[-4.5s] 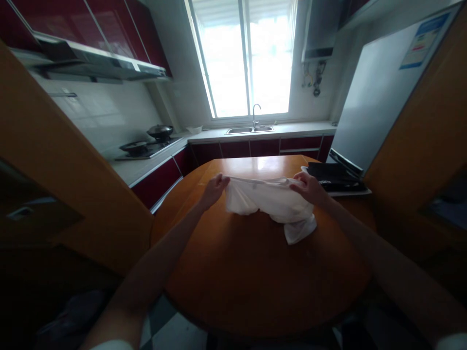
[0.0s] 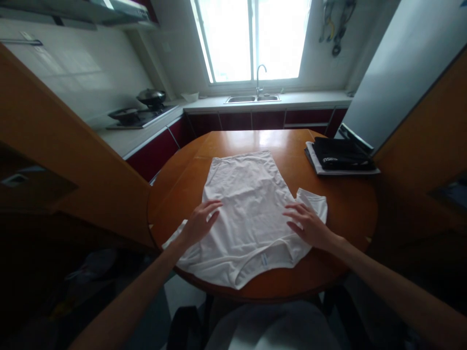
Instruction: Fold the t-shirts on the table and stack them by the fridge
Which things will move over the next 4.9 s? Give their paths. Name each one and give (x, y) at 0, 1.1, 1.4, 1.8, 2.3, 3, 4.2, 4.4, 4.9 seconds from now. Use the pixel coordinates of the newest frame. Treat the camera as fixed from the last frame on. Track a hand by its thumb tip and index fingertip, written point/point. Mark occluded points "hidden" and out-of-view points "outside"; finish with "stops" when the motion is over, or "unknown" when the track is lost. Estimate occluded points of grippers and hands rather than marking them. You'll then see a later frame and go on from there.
white t-shirt: (248, 214) (248, 212) (248, 212) (251, 218) (250, 213) (255, 200) (253, 192) stops
left hand: (220, 212)/(225, 207) (204, 224)/(205, 210) (200, 213)/(199, 199) (216, 170)/(212, 164) (202, 161)/(202, 155) (230, 148)/(228, 143) (253, 188)/(255, 176) (253, 194)/(256, 181) (228, 163)/(229, 158)
right hand: (288, 221)/(282, 216) (311, 216)/(316, 203) (301, 198)/(302, 187) (268, 164)/(267, 163) (262, 154)/(263, 151) (269, 143)/(274, 140) (257, 187)/(258, 176) (257, 191)/(258, 179) (267, 173)/(269, 167)

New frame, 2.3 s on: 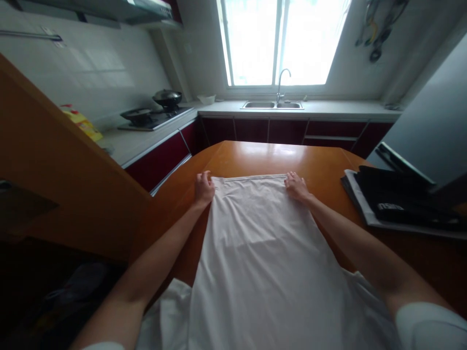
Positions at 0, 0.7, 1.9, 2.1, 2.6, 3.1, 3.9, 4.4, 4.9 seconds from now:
white t-shirt: (264, 255) (270, 233) (269, 225) (269, 227) (269, 227) (269, 227) (269, 227) (269, 227) (272, 221)
left hand: (212, 183)/(213, 174) (246, 168)/(244, 160) (275, 234)/(277, 214) (274, 243)/(279, 223) (243, 190)/(244, 182) (247, 175)/(244, 168) (264, 169)/(263, 161) (263, 282)/(270, 273) (262, 309)/(264, 312)
right hand: (286, 180)/(287, 174) (295, 166)/(301, 161) (280, 233)/(281, 214) (281, 242)/(281, 220) (296, 214)/(296, 202) (299, 173)/(304, 168) (286, 166)/(288, 160) (312, 269)/(303, 267) (312, 322)/(308, 325)

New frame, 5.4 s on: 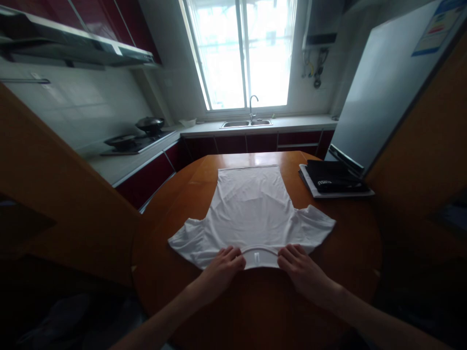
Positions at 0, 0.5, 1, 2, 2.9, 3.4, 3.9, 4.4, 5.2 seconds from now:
white t-shirt: (252, 215) (254, 225) (254, 225) (254, 225) (258, 226) (257, 225) (254, 225) stops
left hand: (238, 266)/(242, 272) (236, 239)/(241, 238) (230, 210)/(226, 201) (248, 220)/(251, 207) (174, 256)/(169, 258) (163, 258)/(164, 253) (210, 289)/(218, 268) (172, 260)/(167, 253) (190, 238)/(195, 237)
right hand: (287, 268)/(279, 269) (279, 249)/(276, 252) (277, 206)/(281, 197) (265, 213)/(268, 201) (271, 209)/(269, 203) (226, 312)/(212, 282) outside/(199, 335) (222, 321)/(212, 293) (219, 247)/(215, 253)

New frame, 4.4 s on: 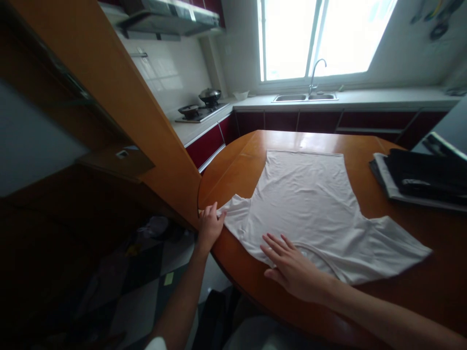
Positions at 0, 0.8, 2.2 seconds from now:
left hand: (226, 212)/(222, 205) (243, 199)/(246, 199) (267, 198)/(267, 195)
right hand: (267, 273)/(259, 248) (268, 214)/(263, 218) (268, 226)/(261, 221)

